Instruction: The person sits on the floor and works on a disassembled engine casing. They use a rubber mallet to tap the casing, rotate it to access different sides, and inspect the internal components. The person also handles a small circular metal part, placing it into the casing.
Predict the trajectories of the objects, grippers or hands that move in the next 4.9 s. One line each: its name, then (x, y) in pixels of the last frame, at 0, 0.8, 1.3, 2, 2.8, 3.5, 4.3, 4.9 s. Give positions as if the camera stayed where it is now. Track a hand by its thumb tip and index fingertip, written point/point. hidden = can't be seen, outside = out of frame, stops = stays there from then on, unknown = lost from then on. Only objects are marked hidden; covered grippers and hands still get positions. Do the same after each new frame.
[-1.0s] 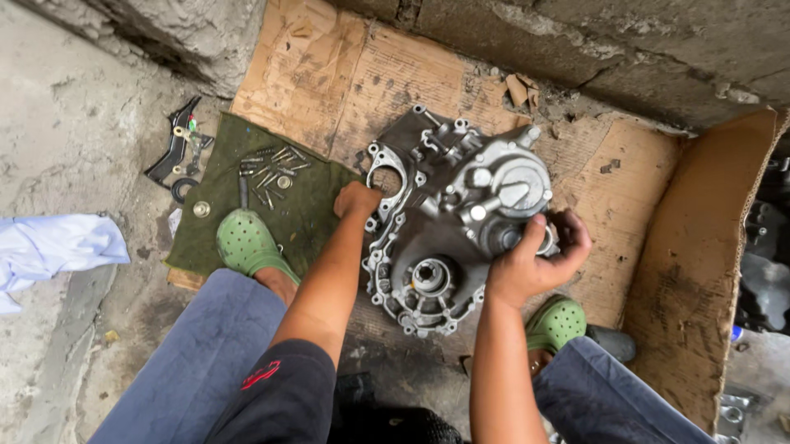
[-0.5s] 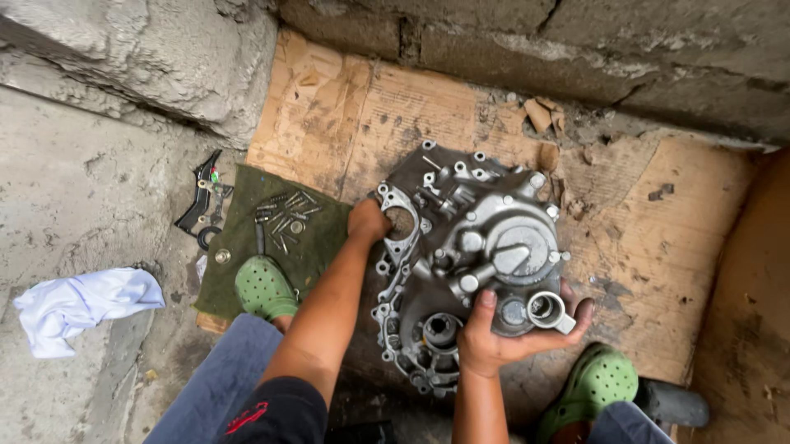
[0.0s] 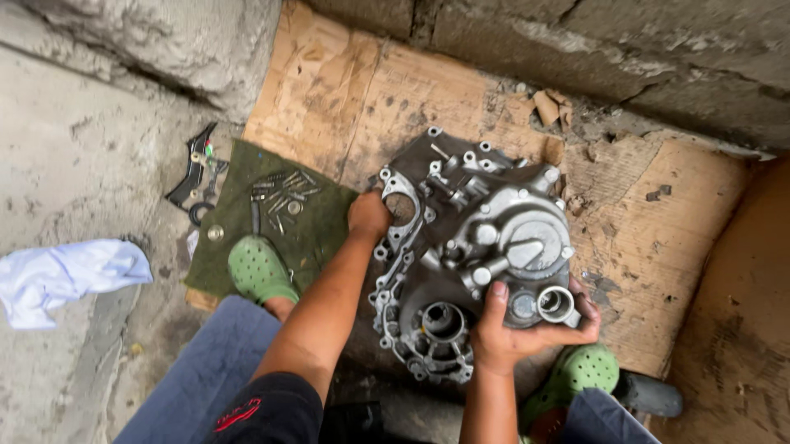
silver metal engine casing: (469, 253) (456, 238) (461, 237) (503, 275) (508, 294) (504, 285) (437, 276) (456, 264)
left hand: (385, 209)/(381, 191) (380, 238)/(401, 244) (384, 239)/(386, 249) (432, 303)/(436, 314) (506, 188)/(460, 194) (475, 171)/(444, 180) (360, 254)/(355, 232) (386, 225)/(380, 221)
right hand: (501, 283)/(582, 301) (522, 312)/(559, 308) (474, 345)/(418, 339) (559, 384)/(520, 358) (547, 369)/(527, 340) (556, 359)/(541, 338) (555, 315)/(537, 311) (596, 301)/(559, 286)

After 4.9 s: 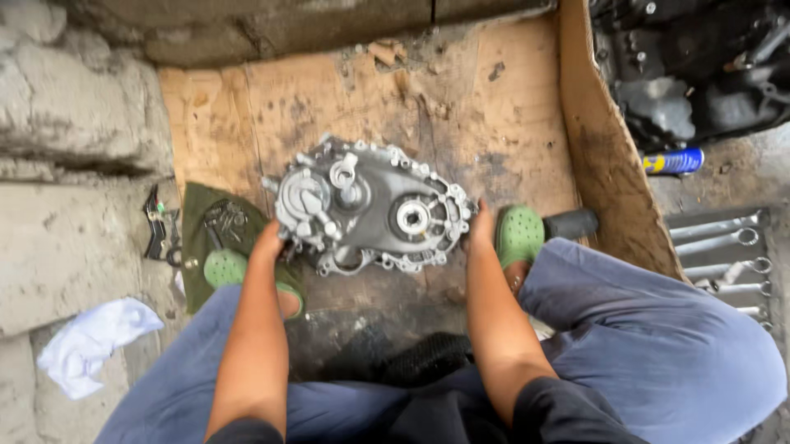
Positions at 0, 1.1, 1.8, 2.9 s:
silver metal engine casing: (368, 207) (369, 209) (372, 240) (373, 245)
left hand: (299, 202)/(301, 205) (275, 196)/(298, 207) (288, 265)/(296, 278) (298, 274)/(306, 275)
right hand: (480, 181)/(458, 187) (454, 186)/(478, 185) (441, 189)/(463, 182) (452, 197)/(472, 187)

